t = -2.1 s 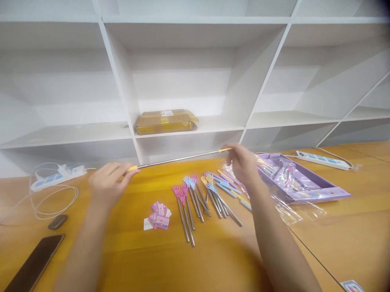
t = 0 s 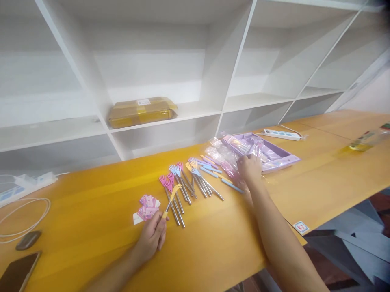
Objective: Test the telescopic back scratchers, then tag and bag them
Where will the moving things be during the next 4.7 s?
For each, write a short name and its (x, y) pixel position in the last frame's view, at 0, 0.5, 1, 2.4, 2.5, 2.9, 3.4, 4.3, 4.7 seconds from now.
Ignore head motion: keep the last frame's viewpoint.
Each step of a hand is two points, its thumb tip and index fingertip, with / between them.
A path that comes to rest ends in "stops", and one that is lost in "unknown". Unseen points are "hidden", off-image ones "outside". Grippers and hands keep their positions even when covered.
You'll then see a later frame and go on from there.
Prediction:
yellow telescopic back scratcher: (168, 207) (167, 205) (168, 207) (169, 223) (169, 225) (168, 223) (169, 221) (173, 210) (174, 210)
clear plastic bag: (250, 166) (246, 159) (215, 181) hidden hidden (112, 190) (117, 192) (124, 190) (128, 189)
left hand: (164, 219)/(168, 223) (164, 218)/(170, 205) (172, 226)/(176, 220) unknown
right hand: (239, 161)/(241, 160) (242, 148)/(241, 150) (221, 157)/(217, 162) (171, 222)/(172, 236) (167, 226)/(168, 238) (167, 223)/(172, 237) (168, 221)/(174, 234) (172, 211)/(179, 223) (174, 209)/(182, 222)

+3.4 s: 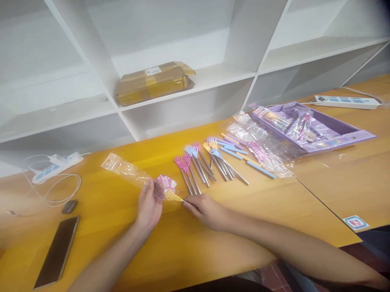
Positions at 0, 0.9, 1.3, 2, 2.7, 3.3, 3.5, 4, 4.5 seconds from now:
yellow telescopic back scratcher: (185, 202) (189, 192) (190, 192) (190, 197) (173, 188) (163, 190) (166, 188) (169, 186) (164, 183)
clear plastic bag: (131, 173) (137, 171) (141, 170) (138, 178) (138, 177) (151, 182) (156, 177) (168, 186) (160, 177)
left hand: (153, 178)/(154, 181) (165, 184)/(165, 182) (170, 185)/(170, 185) (181, 198)/(182, 198) (175, 191)/(171, 193) (182, 201)/(179, 191) (190, 219)/(191, 208) (183, 220)/(189, 223) (177, 201)/(179, 208)
right hand: (183, 203)/(190, 214) (188, 193)/(196, 205) (190, 192)/(199, 204) (187, 199)/(181, 178) (189, 194)/(192, 199) (186, 208)/(187, 205) (186, 212)/(188, 209) (186, 221)/(176, 213) (194, 217)/(184, 217)

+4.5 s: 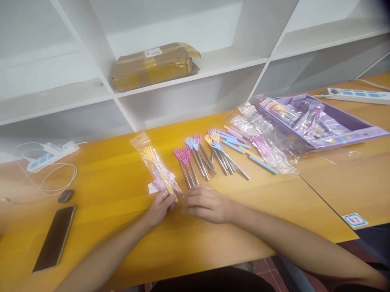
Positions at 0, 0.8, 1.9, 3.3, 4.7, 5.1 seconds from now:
yellow telescopic back scratcher: (161, 175) (168, 181) (166, 180) (172, 184) (158, 212) (166, 225)
clear plastic bag: (158, 169) (162, 173) (160, 171) (166, 176) (158, 207) (167, 219)
left hand: (175, 194)/(177, 200) (185, 207)/(186, 205) (185, 201)/(184, 206) (183, 206)/(188, 214) (146, 173)/(148, 178) (162, 178)/(158, 164)
right hand: (191, 210)/(181, 211) (183, 201)/(181, 193) (182, 197)/(192, 197) (187, 199)/(190, 213) (166, 189)/(170, 178) (175, 173)/(177, 176)

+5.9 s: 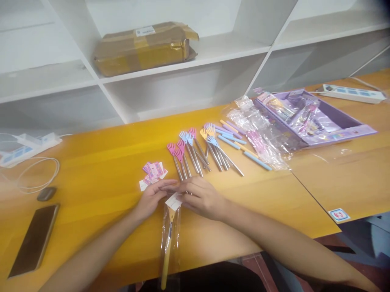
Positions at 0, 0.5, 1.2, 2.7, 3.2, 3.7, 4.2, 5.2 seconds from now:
yellow telescopic back scratcher: (168, 245) (170, 241) (171, 245) (173, 244) (171, 244) (173, 245) (175, 238) (174, 248)
pink paper tag: (174, 202) (175, 198) (183, 177) (177, 184) (175, 190) (180, 192) (178, 186) (175, 193)
left hand: (168, 192)/(175, 182) (170, 197)/(177, 180) (175, 196)/(177, 175) (162, 188)/(179, 181) (162, 188)/(177, 178) (173, 197)/(180, 176) (178, 197)/(184, 191) (178, 201)/(182, 195)
right hand: (180, 199)/(179, 200) (181, 196)/(177, 197) (189, 179)/(187, 180) (184, 186)/(181, 184) (183, 194)/(180, 191) (184, 184)/(183, 176) (185, 189)/(180, 185) (182, 201)/(179, 195)

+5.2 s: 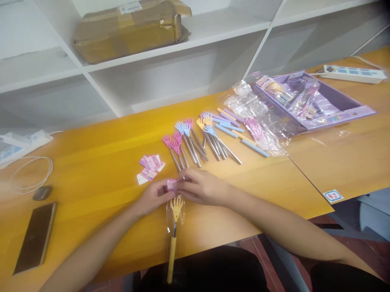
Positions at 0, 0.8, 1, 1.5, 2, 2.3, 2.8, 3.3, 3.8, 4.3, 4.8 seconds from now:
yellow telescopic back scratcher: (174, 238) (173, 240) (173, 239) (179, 237) (185, 235) (185, 234) (174, 222) (166, 218) (194, 174) (339, 84) (339, 84)
clear plastic bag: (175, 230) (174, 231) (175, 231) (180, 229) (185, 227) (184, 226) (173, 218) (165, 215) (189, 167) (342, 78) (342, 78)
pink paper tag: (172, 185) (173, 185) (174, 185) (177, 185) (178, 184) (177, 182) (153, 177) (144, 172) (158, 112) (364, 30) (364, 30)
left hand: (176, 193)/(180, 187) (175, 188)/(177, 191) (176, 188)/(179, 189) (176, 188)/(179, 187) (173, 188)/(178, 186) (172, 188)/(178, 184) (160, 174)/(162, 168) (155, 169)/(153, 168) (146, 173)/(159, 175) (165, 183)/(171, 185) (169, 187)/(172, 190)
right hand: (180, 193)/(177, 187) (176, 190)/(172, 184) (176, 191)/(172, 184) (178, 189)/(171, 183) (180, 186)/(171, 180) (182, 185)/(173, 179) (172, 211)/(185, 209) (170, 221)/(168, 212) (185, 174)/(182, 174) (361, 35)/(375, 24) (240, 122)/(237, 123)

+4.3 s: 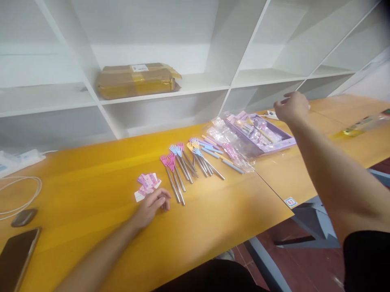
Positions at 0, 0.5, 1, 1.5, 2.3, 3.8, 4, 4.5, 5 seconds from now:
blue telescopic back scratcher: (209, 164) (209, 164) (210, 163) (219, 158) (184, 189) (201, 169) (202, 168) (210, 171) (209, 174)
blue handle sleeve: (211, 152) (211, 152) (211, 152) (211, 151) (174, 191) (169, 190) stops
left hand: (165, 196)/(169, 200) (168, 201)/(170, 205) (168, 202)/(170, 207) (169, 202)/(170, 208) (170, 203)/(172, 208) (162, 192)/(162, 203) (161, 192)/(162, 201) stops
right hand: (277, 101)/(282, 97) (221, 146)/(219, 147) (204, 160)/(209, 162) (213, 150)/(213, 150) (178, 197)/(178, 198) (205, 160)/(201, 167) (206, 160)/(202, 168) (213, 166)/(205, 172) (211, 167)/(203, 176)

